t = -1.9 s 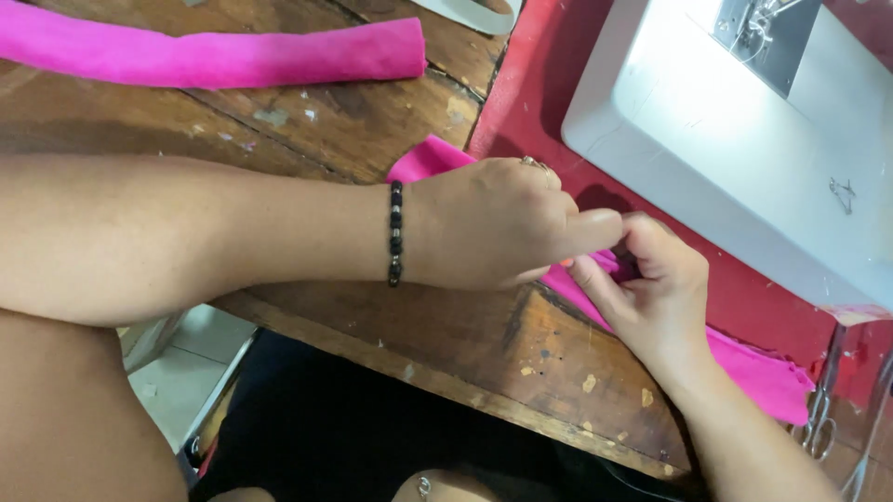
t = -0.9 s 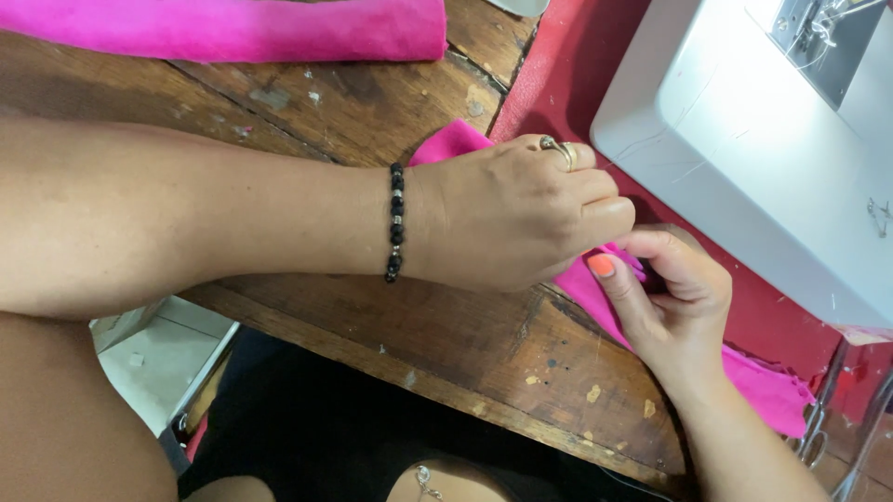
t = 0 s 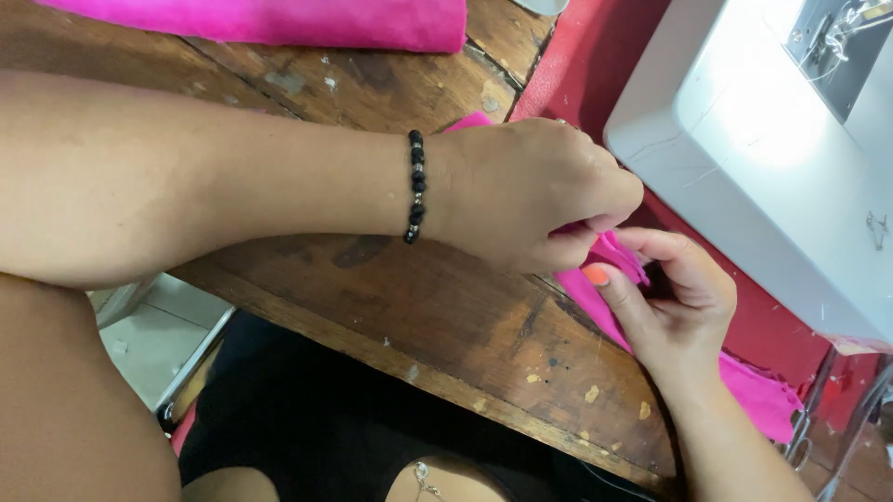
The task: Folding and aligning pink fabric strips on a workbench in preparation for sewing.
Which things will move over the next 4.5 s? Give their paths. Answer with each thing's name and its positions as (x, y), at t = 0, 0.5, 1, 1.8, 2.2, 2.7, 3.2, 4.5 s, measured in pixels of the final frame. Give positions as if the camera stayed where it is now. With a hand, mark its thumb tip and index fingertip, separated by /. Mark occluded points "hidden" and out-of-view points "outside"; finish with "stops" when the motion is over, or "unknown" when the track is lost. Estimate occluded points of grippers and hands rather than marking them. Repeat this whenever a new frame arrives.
flat pink fabric strip: (597, 298) (595, 294) (589, 282) (592, 278) (595, 280) (598, 287) stops
left hand: (585, 225)/(574, 225) (597, 235)/(594, 219) (548, 205)/(544, 201) (573, 202)/(570, 216) (592, 241)/(559, 218) (581, 216)/(538, 223) (583, 206)/(564, 220) (580, 211)/(566, 216)
right hand: (593, 270)/(612, 241) (602, 240)/(614, 239) (596, 245)/(600, 227) (600, 238)/(607, 234) (600, 240)/(601, 228) (592, 238)/(597, 231) (606, 235)/(605, 235) (613, 228)/(614, 225)

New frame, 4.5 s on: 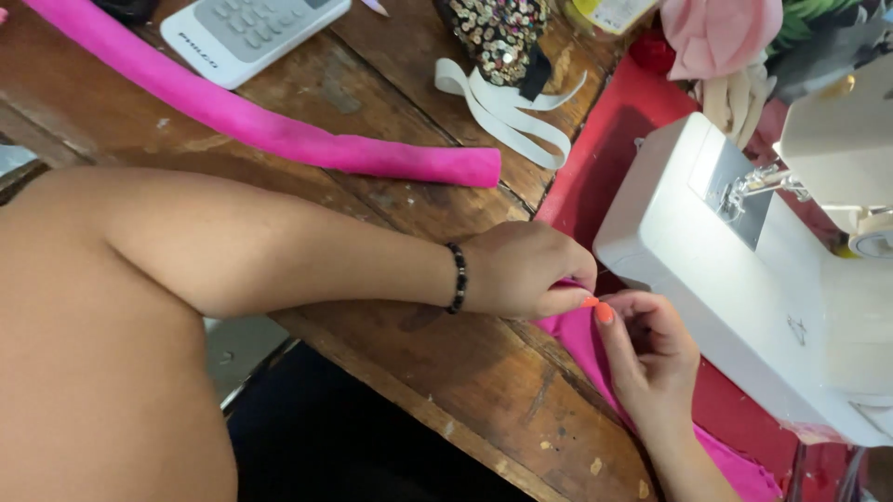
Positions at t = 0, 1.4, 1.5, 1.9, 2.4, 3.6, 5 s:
flat pink fabric strip: (594, 357) (604, 367) (605, 367) (599, 360) (619, 381) (594, 350) (641, 366)
left hand: (583, 299)/(571, 303) (575, 296)/(559, 307) (577, 297)/(558, 305) (578, 298)/(560, 305) (577, 305)/(578, 305) (592, 307)/(588, 311) (584, 313)/(603, 331)
right hand: (607, 312)/(607, 310) (499, 33)/(517, 7) (496, 39)/(500, 20) (493, 23)/(509, 12) unknown

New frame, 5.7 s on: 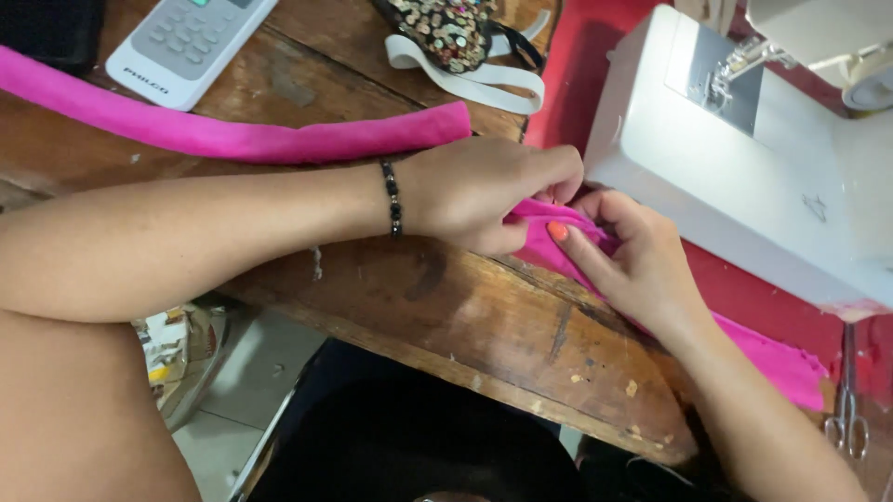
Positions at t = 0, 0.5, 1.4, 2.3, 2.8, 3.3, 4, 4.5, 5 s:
flat pink fabric strip: (603, 245) (551, 223) (534, 237) (523, 233) (549, 213) (529, 230) (524, 223) (529, 232) (532, 234)
left hand: (528, 223)/(551, 201) (491, 200)/(514, 178) (511, 200)/(539, 169) (487, 192)/(510, 150) (510, 163)/(508, 164) (506, 189)/(519, 136) (493, 185)/(514, 128) (497, 153)/(518, 119) (490, 155)/(512, 145)
right hand: (558, 229)/(566, 232) (515, 220)/(524, 206) (530, 204)/(525, 204) (516, 183)/(519, 178) (502, 196)/(520, 164) (529, 174)/(521, 190) (515, 165)/(515, 164) (510, 174)/(535, 138) (508, 173)/(514, 163)

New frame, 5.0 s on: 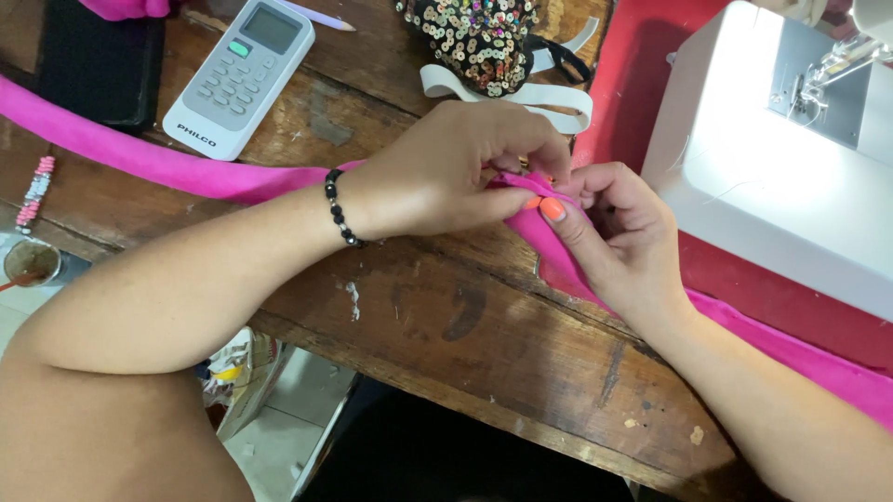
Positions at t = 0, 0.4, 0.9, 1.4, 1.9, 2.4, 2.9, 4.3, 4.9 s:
flat pink fabric strip: (575, 276) (584, 282) (605, 298) (602, 296) (589, 290) (581, 286) (581, 273) (569, 279) (658, 299)
left hand: (526, 194)/(550, 184) (535, 193)/(535, 197) (525, 209)/(522, 214) (524, 213)/(512, 218) (513, 205)/(514, 202) (502, 204)/(510, 189) (528, 220)/(546, 206) (521, 222)/(526, 202) (546, 199)/(539, 205)
right hand: (548, 208)/(554, 196) (569, 195)/(548, 196) (541, 217)/(532, 223) (542, 216)/(533, 221) (557, 204)/(542, 195) (534, 221)/(535, 212) (580, 198)/(556, 189) (541, 211)/(553, 184) (743, 372)/(732, 328)

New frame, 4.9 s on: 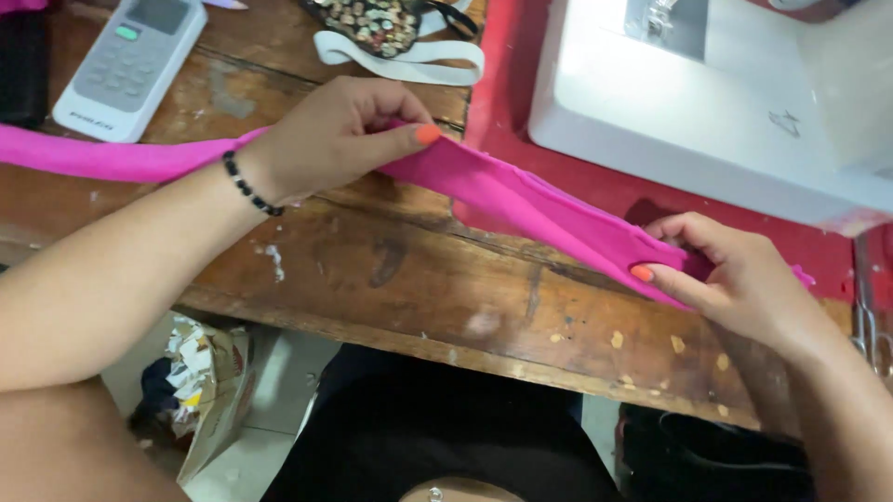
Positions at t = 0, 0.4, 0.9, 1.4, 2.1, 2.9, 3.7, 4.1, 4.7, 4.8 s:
flat pink fabric strip: (558, 219) (619, 247) (679, 274) (595, 236) (550, 214) (570, 215) (596, 244) (583, 210) (561, 233) (562, 233)
left hand: (434, 134)/(434, 145) (447, 143)/(444, 144) (545, 206)/(537, 211) (543, 202)/(541, 208) (521, 200)/(523, 205) (527, 233)/(545, 169) (522, 226)/(505, 228) (524, 201)/(506, 194) (530, 196)/(533, 191) (527, 186)/(531, 188)
right hand: (646, 276)/(636, 242) (803, 329)/(788, 310) outside (608, 262)/(597, 253) (560, 249)/(547, 229) (539, 227)/(547, 217) (554, 199)/(550, 204) (544, 219)/(552, 206) (549, 196)/(546, 188) (558, 188)/(548, 183)

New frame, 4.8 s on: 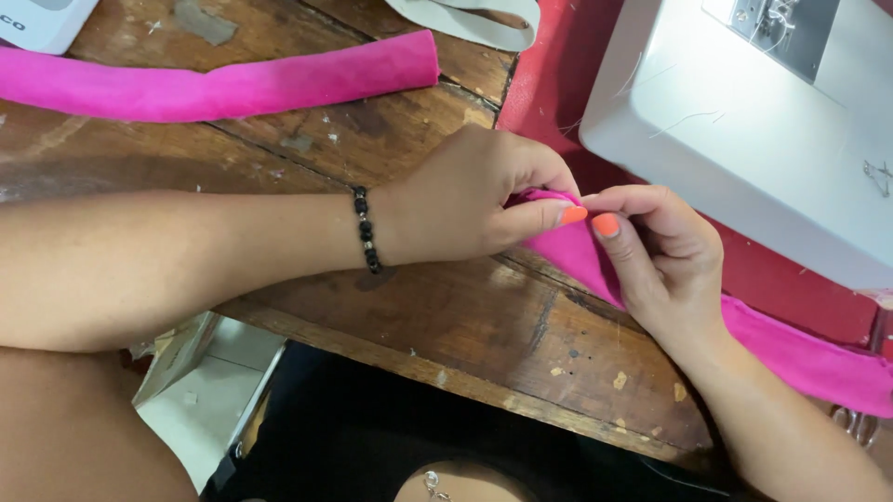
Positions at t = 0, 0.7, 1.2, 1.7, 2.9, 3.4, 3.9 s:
flat pink fabric strip: (597, 273) (602, 287) (611, 295) (600, 285) (621, 286) (609, 288) (602, 278)
left hand: (570, 213)/(572, 213) (577, 266)/(562, 207) (560, 210)/(566, 211) (569, 210)/(540, 223) (550, 203)/(555, 213) (570, 204)/(571, 202) (569, 209)/(569, 210)
right hand: (603, 218)/(590, 206) (575, 229)/(577, 225) (595, 223)/(601, 185) outside unknown

